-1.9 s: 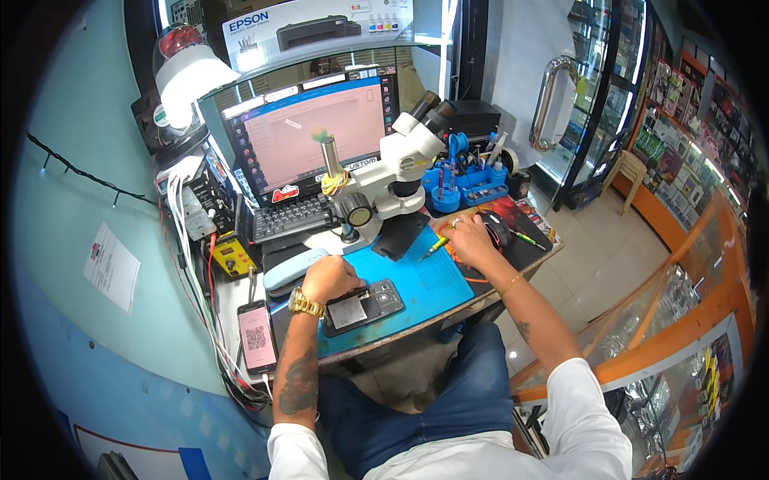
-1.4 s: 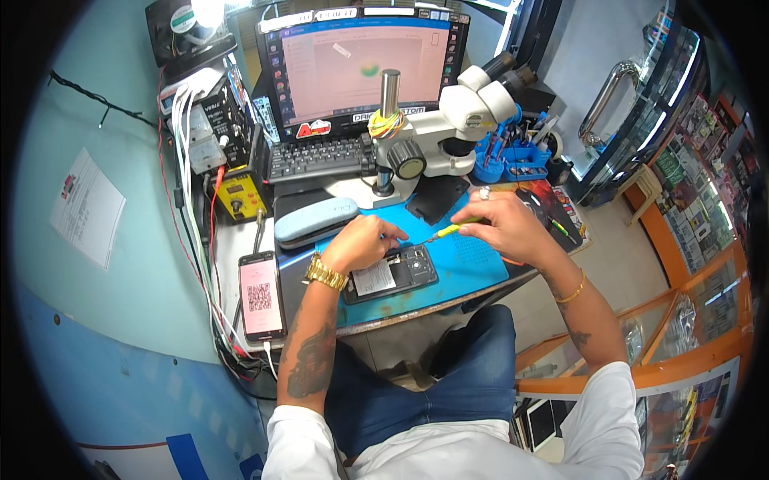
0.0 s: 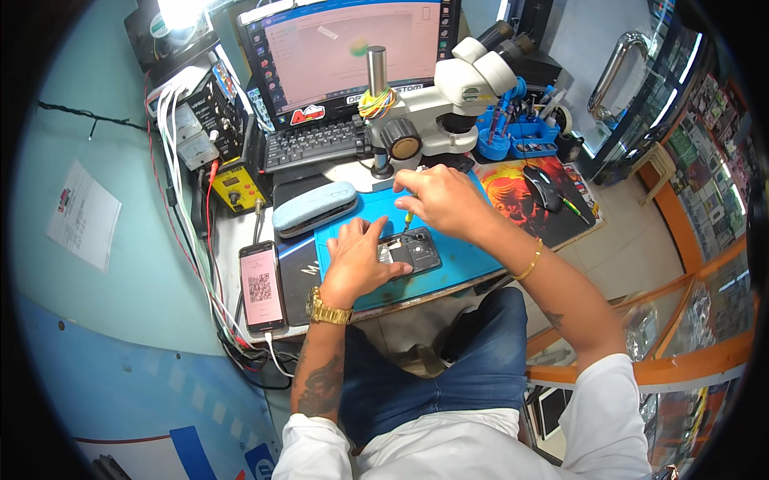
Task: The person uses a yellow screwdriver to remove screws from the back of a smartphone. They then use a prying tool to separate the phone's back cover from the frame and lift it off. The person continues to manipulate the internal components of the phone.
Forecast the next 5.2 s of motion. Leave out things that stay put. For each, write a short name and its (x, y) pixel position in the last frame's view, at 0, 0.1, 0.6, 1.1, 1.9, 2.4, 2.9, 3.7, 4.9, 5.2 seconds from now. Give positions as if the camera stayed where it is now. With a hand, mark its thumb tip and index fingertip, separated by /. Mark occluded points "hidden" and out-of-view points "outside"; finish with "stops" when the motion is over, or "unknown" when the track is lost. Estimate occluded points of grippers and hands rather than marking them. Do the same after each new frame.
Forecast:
yellow screwdriver: (410, 215) (408, 213) (403, 218) (408, 215) (409, 204) (411, 206) (412, 204) (438, 214) (418, 225) (415, 228)
left hand: (408, 272)/(383, 222) (410, 267)/(379, 222) (413, 288)/(382, 262) (458, 282)/(411, 254) (418, 217)/(416, 210) (387, 234)/(402, 227) (393, 234)/(403, 227) (416, 237)/(417, 231) (415, 238)/(412, 228) (424, 247)/(414, 225)
right hand: (399, 204)/(402, 189) (394, 203)/(398, 190) (386, 205)/(384, 191) (395, 198)/(390, 180) (405, 201)/(390, 180) (407, 203)/(392, 182) (404, 204)/(392, 182) (433, 207)/(425, 184) (407, 216)/(401, 201) (423, 219)/(397, 196)

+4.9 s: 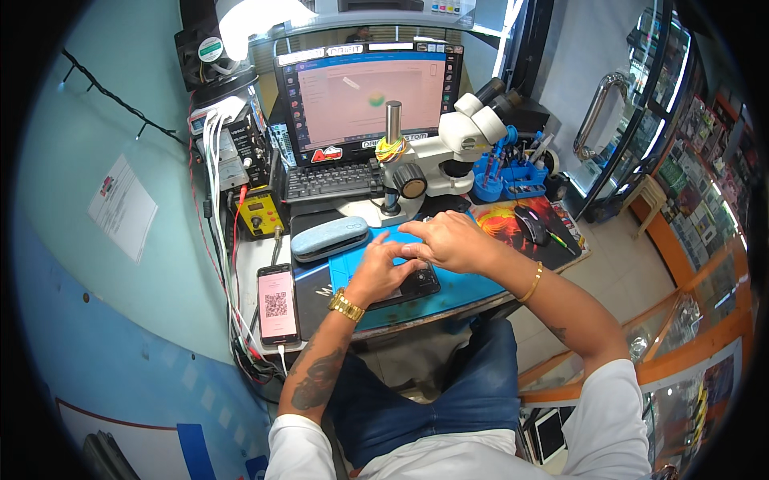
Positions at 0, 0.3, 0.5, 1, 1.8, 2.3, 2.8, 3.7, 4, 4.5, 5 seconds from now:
yellow screwdriver: (422, 254) (418, 258) (416, 260) (417, 260) (439, 258) (437, 266) (428, 278) hidden hidden hidden hidden
left hand: (418, 268)/(416, 259) (425, 276)/(417, 257) (420, 280)/(412, 258) (406, 289)/(410, 272) (421, 276)/(421, 274) (415, 255)/(418, 258) (417, 278)/(424, 277) (287, 348)/(271, 346) (304, 338)/(275, 326) (306, 349)/(272, 338) (307, 342)/(270, 329)
right hand: (413, 248)/(407, 235) (426, 251)/(403, 231) (413, 255)/(406, 236) (414, 253)/(404, 236) (438, 257)/(432, 237) (430, 266)/(427, 253) (421, 269)/(427, 260) (417, 266)/(406, 250) (416, 267)/(405, 251) (417, 267)/(408, 250) (419, 267)/(413, 251)

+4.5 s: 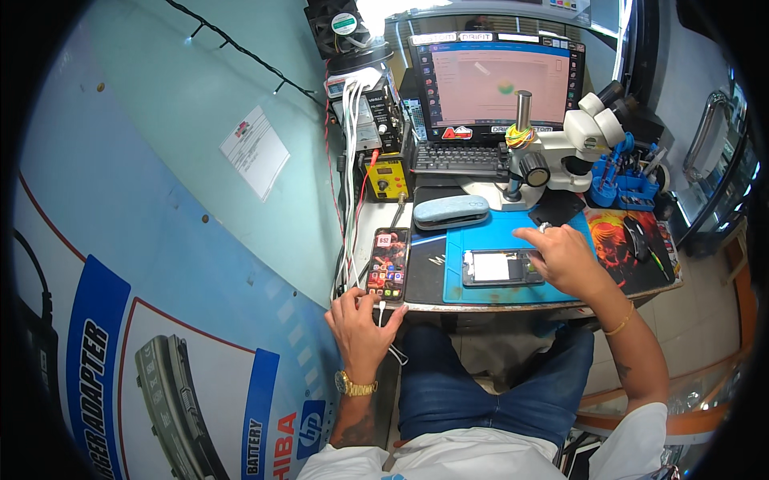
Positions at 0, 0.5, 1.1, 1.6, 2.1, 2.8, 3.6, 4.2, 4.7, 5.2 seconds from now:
yellow screwdriver: hidden hidden hidden hidden hidden (536, 259) (558, 255) (556, 260) hidden hidden
left hand: (404, 310)/(375, 294) (407, 304)/(375, 285) (413, 300)/(382, 277) (424, 286)/(374, 245) (491, 308)/(466, 261) (519, 286)/(519, 270) (517, 266)/(521, 245) (514, 272)/(524, 249) (539, 266)/(539, 264) (545, 262)/(540, 257)
right hand: (527, 254)/(522, 235) (528, 255)/(527, 239) (526, 257)/(527, 245) (529, 254)/(533, 244) (536, 254)/(533, 238) (530, 255)/(525, 230) (551, 254)/(546, 226) (553, 253)/(551, 233) (531, 253)/(535, 234) (535, 251)/(535, 241)

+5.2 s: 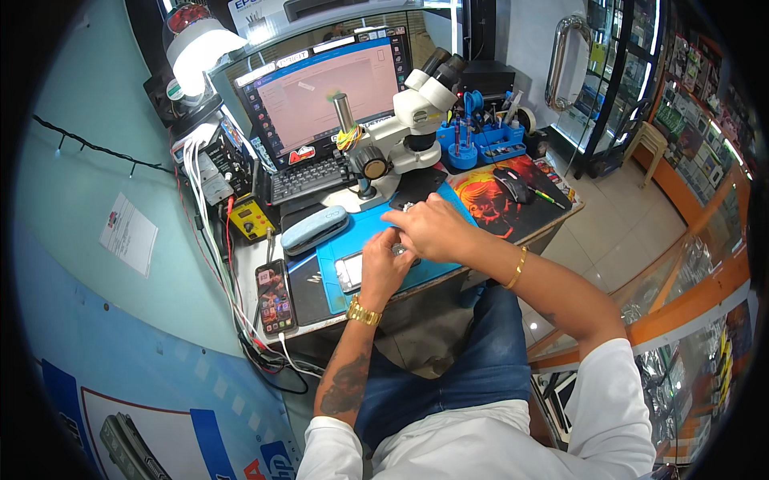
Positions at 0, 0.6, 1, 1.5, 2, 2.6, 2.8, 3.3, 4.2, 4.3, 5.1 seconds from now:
left hand: (417, 244)/(411, 241) (412, 274)/(407, 260) (409, 263)/(405, 257) (391, 249)/(393, 240) (424, 250)/(426, 241) (418, 244)/(408, 234) (424, 245)/(413, 235) (416, 259)/(411, 252) (400, 239)/(398, 226) (403, 237)/(400, 222) (406, 241)/(402, 233)
right hand: (399, 237)/(397, 228) (409, 239)/(402, 225) (412, 224)/(400, 204) (415, 230)/(406, 209) (407, 234)/(399, 218) (406, 230)/(391, 212) (405, 230)/(392, 209) (413, 228)/(395, 210) (409, 223)/(399, 206) (408, 222)/(397, 206) (379, 226)/(378, 212)

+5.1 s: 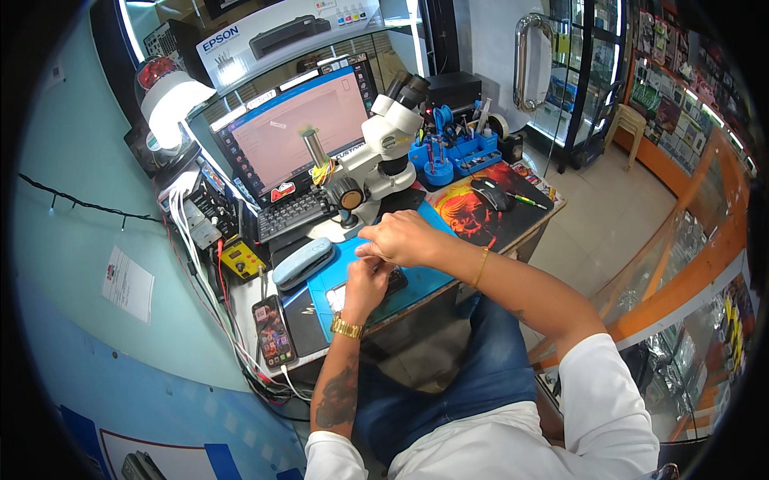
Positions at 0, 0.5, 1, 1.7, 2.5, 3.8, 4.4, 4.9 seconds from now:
yellow screwdriver: hidden hidden (393, 257) (396, 248) (395, 244) hidden (389, 242) (383, 234)
left hand: (394, 263)/(389, 256) (398, 258)/(389, 252) (401, 280)/(395, 272) (399, 279)/(396, 273) (367, 264)/(367, 247) (392, 252)/(386, 249) (388, 279)/(382, 261) (382, 265)/(380, 258)
right hand: (365, 253)/(363, 239) (379, 254)/(369, 237) (387, 256)/(371, 239) (393, 249)/(376, 234) (393, 243)/(381, 223) (373, 243)/(369, 236) (383, 241)/(372, 230) (383, 231)/(371, 217)

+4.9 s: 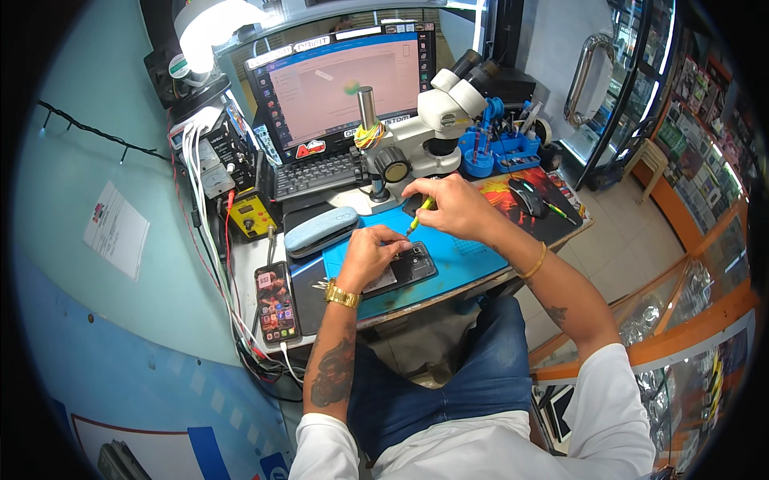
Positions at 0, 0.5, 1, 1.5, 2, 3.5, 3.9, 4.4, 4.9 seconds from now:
yellow screwdriver: (419, 215) (421, 219) (424, 221) hidden hidden (429, 200) (433, 214) (437, 217) hidden
left hand: (406, 248)/(404, 240) (396, 218)/(406, 227) (407, 235)/(412, 224) (413, 233)/(413, 227) (421, 233)/(418, 222) (402, 223)/(401, 225) (412, 225)/(416, 216) (415, 233)/(420, 223) (423, 226)/(416, 220)
right hand: (421, 212)/(410, 195) (419, 215)/(413, 196) (421, 215)/(419, 201) (408, 222)/(395, 205) (400, 220)/(393, 201) (427, 192)/(425, 180) (430, 208)/(428, 193) (432, 212)/(430, 200) (403, 222)/(395, 201)

